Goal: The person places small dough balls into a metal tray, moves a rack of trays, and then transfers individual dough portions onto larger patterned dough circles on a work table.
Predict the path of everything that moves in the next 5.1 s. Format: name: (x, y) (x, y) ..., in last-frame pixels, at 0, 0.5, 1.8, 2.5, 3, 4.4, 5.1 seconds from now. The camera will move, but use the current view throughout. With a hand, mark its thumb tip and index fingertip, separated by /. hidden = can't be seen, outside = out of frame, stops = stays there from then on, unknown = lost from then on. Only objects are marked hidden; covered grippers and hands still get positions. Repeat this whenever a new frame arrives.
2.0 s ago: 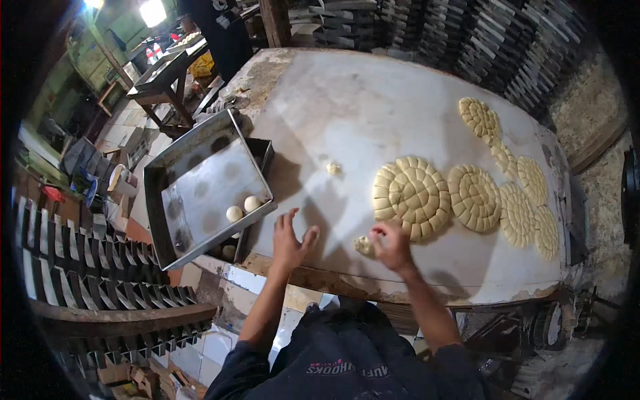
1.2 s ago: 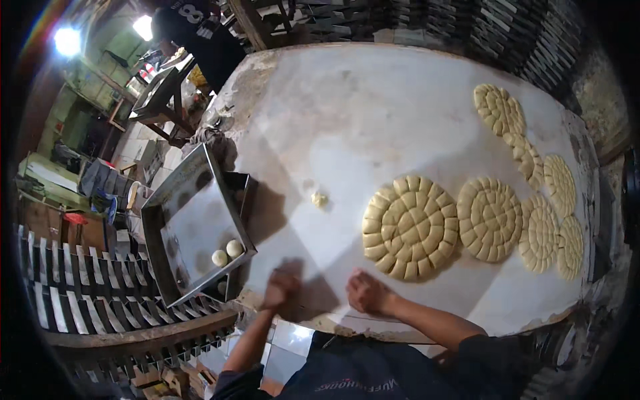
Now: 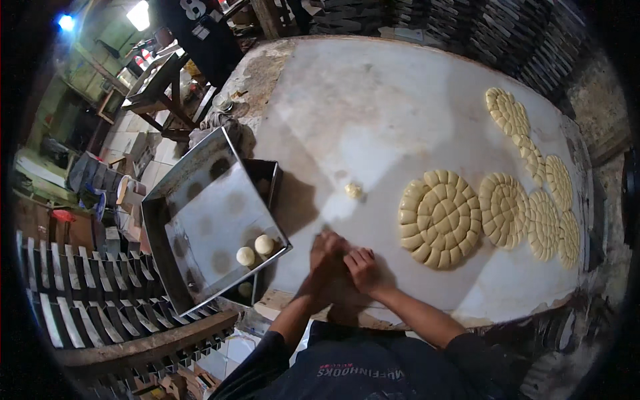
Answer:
small dough scrap: (353, 189) (354, 193) (342, 204) stops
left hand: (341, 247)/(341, 243) (330, 278)/(331, 259) (366, 219)/(346, 197) (321, 319)/(321, 308) (335, 283)/(333, 279) (330, 235)/(328, 228) (228, 281)/(221, 262)
right hand: (351, 262)/(351, 256) (358, 197)/(361, 193) (428, 246)/(435, 251) (326, 317)/(329, 315) (371, 264)/(376, 262) (351, 248)/(353, 243) (226, 280)/(219, 266)

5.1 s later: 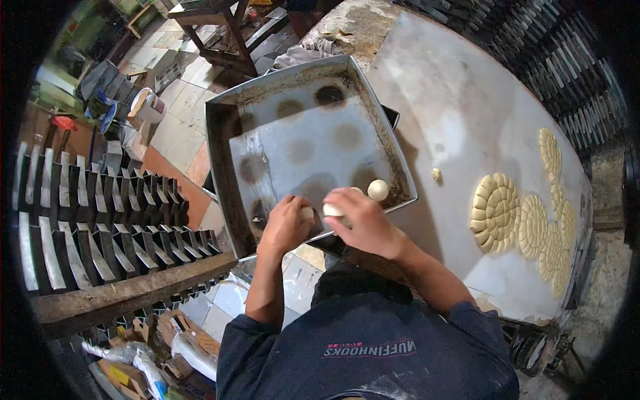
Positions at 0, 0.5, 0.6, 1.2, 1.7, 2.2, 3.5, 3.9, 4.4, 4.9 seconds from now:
dough ball: hidden hidden hidden hidden (557, 196) (535, 184) hidden hidden hidden (438, 231)
left hand: (310, 224)/(306, 199) (472, 227)/(473, 211) (503, 243)/(510, 223) (548, 180)/(541, 174) (548, 189)/(542, 185) (516, 178)/(508, 172) (420, 222)/(417, 217) (413, 205)/(412, 198) (417, 209)/(418, 200) (422, 241)/(439, 219)
right hand: (337, 222)/(336, 204) (502, 241)/(504, 240) (514, 255)/(516, 255) (513, 295)/(517, 295) (508, 296)/(514, 295) (523, 289)/(521, 289) (418, 259)/(424, 248) (422, 242)/(427, 234) (430, 228)/(430, 223) (429, 235)/(423, 236)

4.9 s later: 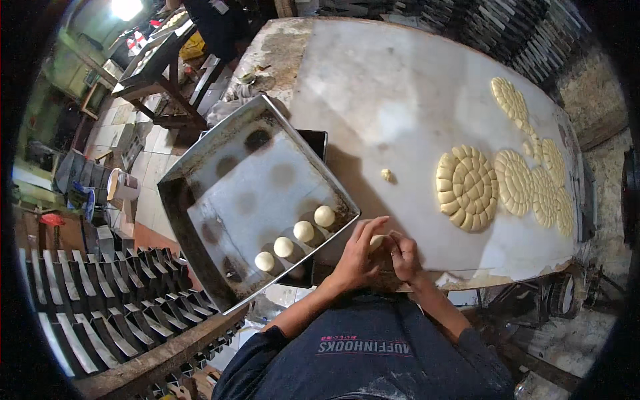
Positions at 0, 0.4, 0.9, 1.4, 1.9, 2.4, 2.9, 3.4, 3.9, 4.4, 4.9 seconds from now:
dough ball: (378, 243) hidden hidden hidden hidden hidden hidden (232, 284) stops
dough ball: hidden hidden hidden hidden hidden hidden hidden hidden hidden (527, 144) (526, 157)
left hand: (381, 250)/(388, 223) (387, 267)/(375, 266) (392, 233)/(390, 224) (446, 223)/(443, 224) (369, 251)/(374, 230) (362, 243)/(363, 235) (379, 251)/(382, 237) (234, 283)/(227, 263) (373, 234)/(368, 211) (520, 153)/(518, 141) (518, 155)/(512, 147)
right hand: (389, 239)/(386, 241) (390, 182)/(395, 178) (393, 226)/(388, 225) (445, 206)/(450, 206) (419, 255)/(421, 249) (410, 254)/(411, 245) (416, 239)/(414, 237) (252, 291)/(242, 277) (453, 227)/(456, 224) (508, 256)/(511, 255) (515, 249)/(518, 250)

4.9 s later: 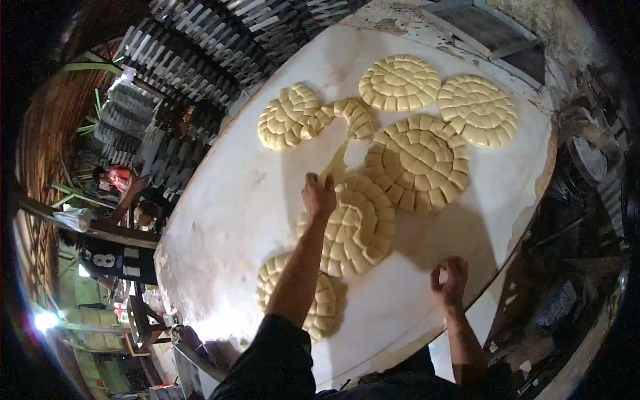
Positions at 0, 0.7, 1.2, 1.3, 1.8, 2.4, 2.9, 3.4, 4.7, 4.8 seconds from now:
dough ball: (329, 174) outside hidden hidden hidden hidden hidden hidden hidden hidden
left hand: (329, 176)/(315, 179) outside (285, 384)/(280, 382) (281, 374)/(276, 374) (280, 372)/(273, 368) (267, 340)/(260, 337) (266, 393)/(247, 382) outside/(242, 396) (241, 350)/(238, 348) (263, 357)/(247, 352)
right hand: (438, 268)/(441, 267) (276, 396)/(282, 385) (323, 370)/(321, 363) (324, 371)/(320, 365) (310, 365)/(308, 360) (289, 356)/(285, 351) (283, 379)/(286, 373) (245, 396)/(249, 394) (276, 358)/(282, 353) (284, 382)/(285, 377)

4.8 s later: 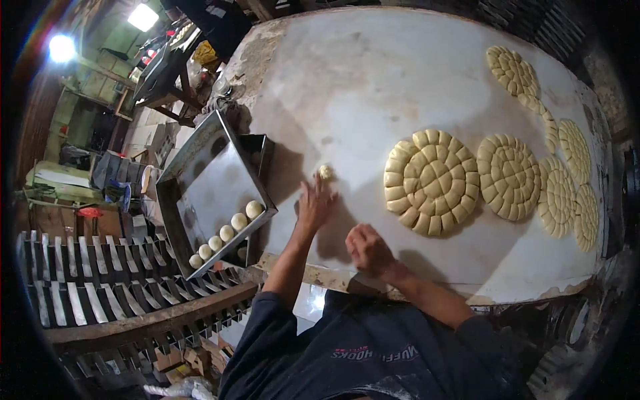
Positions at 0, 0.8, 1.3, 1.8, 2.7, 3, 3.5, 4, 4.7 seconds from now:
dough ball: hidden (367, 223) (367, 235) (250, 191) stops
dough ball: hidden hidden (287, 242) (234, 199) hidden hidden (233, 200) stops
dough ball: hidden hidden hidden hidden (548, 139) (533, 140) (442, 223) hidden hidden
left hand: (332, 199)/(316, 180) (314, 211)/(311, 207) (274, 249)/(273, 225) (242, 210)/(228, 182) (553, 152)/(540, 140) (529, 145)/(527, 137) (435, 228)/(440, 212) (322, 240)/(318, 239) (314, 228)/(314, 222)
right hand: (349, 245)/(354, 240) (360, 220)/(362, 213) (356, 227)/(358, 226) (272, 195)/(272, 186) (504, 274)/(509, 273) (513, 265)/(517, 266) (449, 243)/(451, 228) (398, 238)/(410, 227) (368, 239)/(371, 230)

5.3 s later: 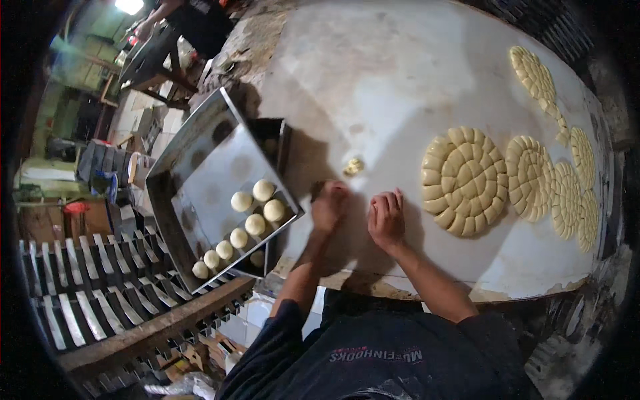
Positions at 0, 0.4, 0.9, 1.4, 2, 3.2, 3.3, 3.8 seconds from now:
dough ball: (396, 236) (392, 237) (226, 221) stops
dough ball: hidden (294, 259) (217, 229) (210, 233) stops
dough ball: hidden hidden hidden (563, 135) (539, 146) (407, 264) (403, 243) hidden
left hand: (345, 198)/(344, 191) (286, 269)/(282, 247) (225, 236)/(198, 210) (389, 241)/(386, 231) (383, 245)/(376, 233) (333, 230)/(326, 221) (341, 208)/(331, 201) (329, 204)/(324, 196)
right hand: (374, 213)/(376, 207) (381, 228)/(382, 230) (253, 230)/(251, 217) (545, 145)/(551, 142) (541, 133)/(545, 137) (401, 252)/(409, 246) (394, 240)/(401, 231) (381, 222)/(386, 212)

